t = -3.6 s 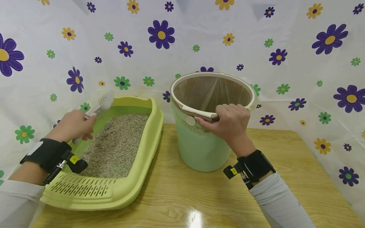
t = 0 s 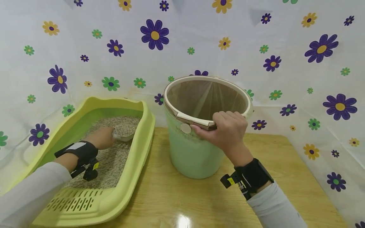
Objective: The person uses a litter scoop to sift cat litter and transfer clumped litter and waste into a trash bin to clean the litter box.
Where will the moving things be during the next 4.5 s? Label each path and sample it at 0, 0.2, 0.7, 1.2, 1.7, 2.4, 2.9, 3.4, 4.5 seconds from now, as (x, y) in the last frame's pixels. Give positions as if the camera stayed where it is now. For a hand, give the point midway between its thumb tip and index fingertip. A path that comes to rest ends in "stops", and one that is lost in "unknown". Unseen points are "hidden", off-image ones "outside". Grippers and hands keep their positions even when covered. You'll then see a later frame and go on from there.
white slotted litter scoop: (120, 134) (115, 131) (101, 117) (93, 101) (89, 91) (86, 88) (83, 89) (97, 114) (96, 115)

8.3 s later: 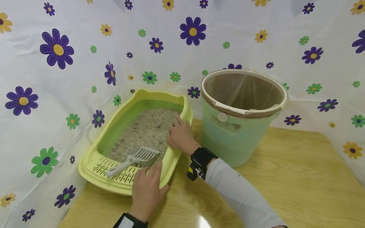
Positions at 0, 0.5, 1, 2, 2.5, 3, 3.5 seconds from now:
white slotted litter scoop: (139, 157) (139, 157) (139, 157) (139, 157) (139, 157) (149, 142) (150, 141)
yellow-green litter box: (140, 141) (153, 144) (154, 147) (170, 140) stops
mint green lined trash bin: (240, 118) (240, 118) (263, 126) (288, 138) stops
left hand: (160, 169) (149, 182) (163, 175) (139, 162) (146, 158) (134, 128) (130, 136)
right hand: (165, 132) (169, 149) (182, 131) (183, 158) (191, 155) (288, 130) (297, 136)

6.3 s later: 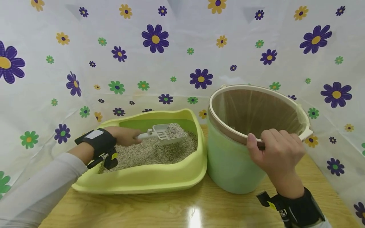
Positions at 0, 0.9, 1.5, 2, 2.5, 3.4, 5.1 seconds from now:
white slotted litter scoop: (165, 132) (151, 104) (148, 93) (150, 130) (148, 129) (219, 78) hidden
left hand: (138, 140) (125, 128) (124, 123) (119, 135) (119, 145) (181, 93) unknown

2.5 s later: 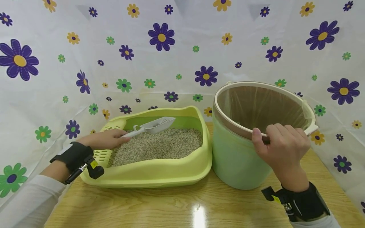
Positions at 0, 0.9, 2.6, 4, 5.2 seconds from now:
white slotted litter scoop: (154, 126) (225, 75) hidden (169, 125) (153, 104)
left hand: (127, 140) (187, 90) unknown

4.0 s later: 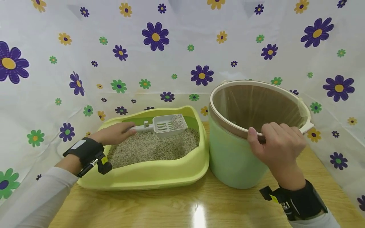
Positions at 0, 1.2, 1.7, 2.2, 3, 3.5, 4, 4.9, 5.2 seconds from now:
white slotted litter scoop: (165, 125) (148, 105) (143, 114) (150, 101) (244, 89) (153, 116) (160, 137) (168, 133) (154, 116)
left hand: (134, 131) (124, 131) (118, 135) (127, 121) (202, 92) (124, 124) (140, 132) (144, 134) (130, 128)

